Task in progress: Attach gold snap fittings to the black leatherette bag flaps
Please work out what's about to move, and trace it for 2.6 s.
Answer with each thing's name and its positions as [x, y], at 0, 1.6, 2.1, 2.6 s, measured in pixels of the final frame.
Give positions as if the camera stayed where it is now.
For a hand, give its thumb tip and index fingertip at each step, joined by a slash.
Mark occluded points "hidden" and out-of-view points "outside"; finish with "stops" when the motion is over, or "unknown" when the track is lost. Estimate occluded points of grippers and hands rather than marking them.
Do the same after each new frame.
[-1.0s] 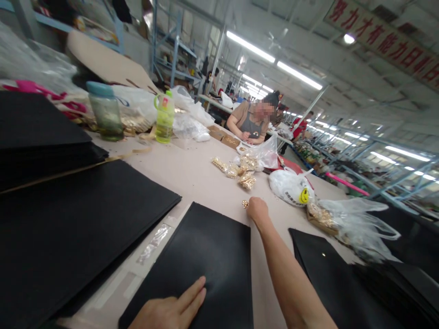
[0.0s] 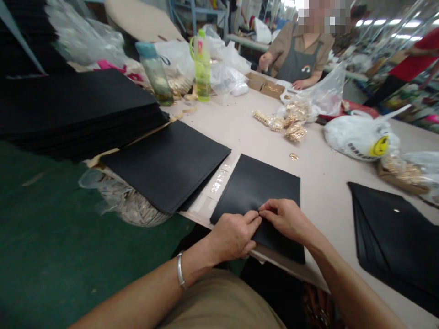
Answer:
black leatherette flap: [264, 203] [297, 202] [426, 244] [424, 247]
handful of gold snap fittings: hidden [246, 238] [250, 220] [256, 227]
small gold snap washer: [259, 212] [291, 209] [402, 219] [420, 235]
left hand: [252, 240]/[261, 220] [249, 238]/[261, 231] [252, 228]/[260, 215] [256, 230]/[263, 199]
right hand: [262, 211]/[259, 213] [310, 181]/[303, 178] outside [276, 231]/[270, 219]

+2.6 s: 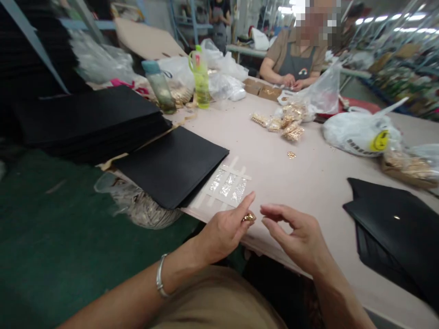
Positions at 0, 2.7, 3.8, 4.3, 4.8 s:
black leatherette flap: hidden [201, 188] [219, 189] [214, 163] [269, 240]
gold snap fitting: hidden hidden [250, 189] [318, 161] hidden
left hand: [250, 222]/[256, 193] [170, 195]/[174, 193] [206, 184]/[207, 185] [198, 152]/[220, 158] [245, 208]/[245, 208]
right hand: [268, 222]/[262, 211] [213, 198]/[210, 202] [251, 187]/[252, 189] [306, 165]/[308, 165] unknown

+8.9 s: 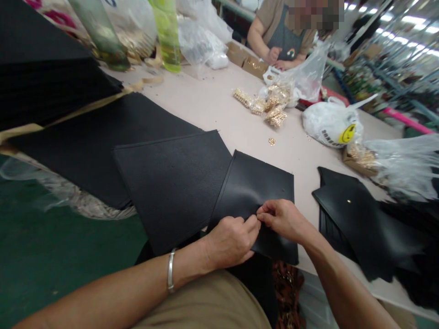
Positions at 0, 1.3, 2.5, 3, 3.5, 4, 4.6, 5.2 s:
black leatherette flap: [259, 199] [320, 204] [387, 225] [335, 203] stops
black leatherette flap: [175, 187] [175, 187] [175, 187] [175, 187] [175, 187] [175, 187] [190, 188] [187, 189]
handful of gold snap fittings: hidden hidden hidden [247, 212] hidden hidden [120, 243] hidden
small gold snap washer: [257, 216] [297, 199] hidden [363, 197] stops
gold snap fitting: hidden hidden hidden hidden [229, 214] [205, 200] [182, 186] [175, 185]
left hand: [253, 252]/[260, 224] [262, 227]/[271, 223] [256, 224]/[263, 219] [247, 216]/[256, 187] [227, 218]/[229, 177] [206, 221]/[201, 176] [144, 226]/[146, 214] [162, 197]/[161, 208]
right hand: [260, 215]/[258, 219] [351, 179]/[336, 180] [333, 192]/[329, 183] [300, 192]/[298, 186] [235, 215]/[227, 209] [210, 213]/[199, 214] [177, 185]/[182, 184] [171, 187]/[177, 187]

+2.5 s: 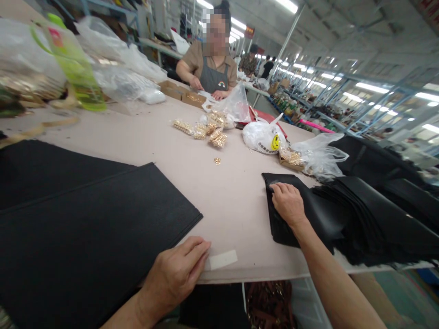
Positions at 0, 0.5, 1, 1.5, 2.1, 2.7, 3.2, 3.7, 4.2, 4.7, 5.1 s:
black leatherette flap: [305, 212] [238, 216] stops
black leatherette flap: [96, 238] [96, 238] [96, 238] [96, 238] [107, 245] [96, 249] [50, 217] [173, 186] [87, 246] [94, 242] [104, 239]
handful of gold snap fittings: hidden [187, 246] hidden hidden outside hidden hidden hidden outside [1, 316] [4, 311]
gold snap fitting: hidden hidden [160, 259] [130, 252] [98, 244] [86, 248] [83, 218] hidden hidden hidden hidden
left hand: [203, 255]/[211, 246] [189, 251]/[193, 216] [161, 264]/[152, 217] [129, 281]/[110, 227] outside/[25, 313] [52, 274]/[54, 291] [43, 262]/[80, 246] unknown
right hand: [274, 194]/[270, 187] [241, 204]/[240, 199] [167, 258]/[158, 253] [129, 269]/[114, 276] [88, 247]/[101, 241] [76, 252]/[92, 249] [75, 220]/[106, 209] [133, 183]/[140, 177] [79, 246]/[108, 228] [83, 245]/[107, 229] [78, 248]/[105, 228]

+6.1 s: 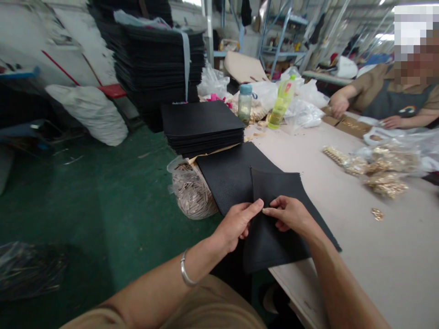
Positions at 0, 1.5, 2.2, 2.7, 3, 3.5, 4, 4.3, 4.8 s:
black leatherette flap: [285, 219] [297, 221] [318, 234] outside outside [373, 278] [368, 271] [360, 269] [358, 268]
black leatherette flap: hidden [256, 191] [256, 198] [290, 215] stops
small gold snap washer: hidden hidden hidden hidden hidden hidden hidden [385, 216] [345, 280]
left hand: [261, 197]/[257, 216] [260, 212]/[255, 202] [285, 230]/[284, 218] [333, 243]/[384, 223] [327, 271]/[374, 264] [330, 324]/[346, 288] outside/[344, 287] outside/[344, 291] outside/[345, 292]
right hand: [260, 210]/[271, 207] [253, 226]/[262, 210] [292, 224]/[289, 212] unknown

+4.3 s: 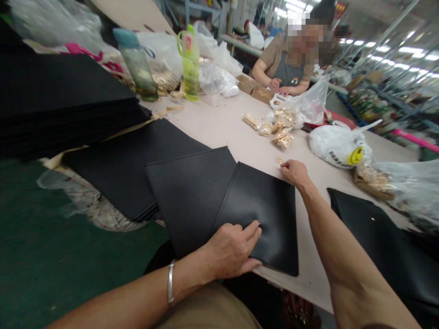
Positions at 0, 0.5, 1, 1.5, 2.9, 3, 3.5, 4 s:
black leatherette flap: [261, 215] [260, 213] [257, 217] [260, 212] [390, 248] stops
black leatherette flap: [189, 196] [189, 196] [189, 196] [189, 196] [189, 196] [189, 196] [189, 196] [200, 201]
handful of gold snap fittings: hidden hidden hidden hidden [246, 241] [247, 243] [179, 251] [138, 241]
small gold snap washer: [281, 164] [260, 223] [258, 225] hidden hidden [394, 262] stops
gold snap fitting: hidden hidden hidden hidden hidden hidden [219, 221] [201, 194]
left hand: [258, 267]/[260, 232] [259, 266]/[260, 233] [260, 269]/[259, 233] [250, 253]/[259, 234] [253, 247]/[256, 207] [253, 252]/[254, 208] [194, 254]/[200, 220] [163, 228]/[163, 209]
right hand: [281, 168]/[280, 168] [264, 224]/[260, 227] [261, 223]/[260, 228] [260, 223]/[263, 219] [334, 252]/[332, 237] [282, 254]/[273, 242] [222, 223]/[220, 224] [203, 194]/[202, 195]

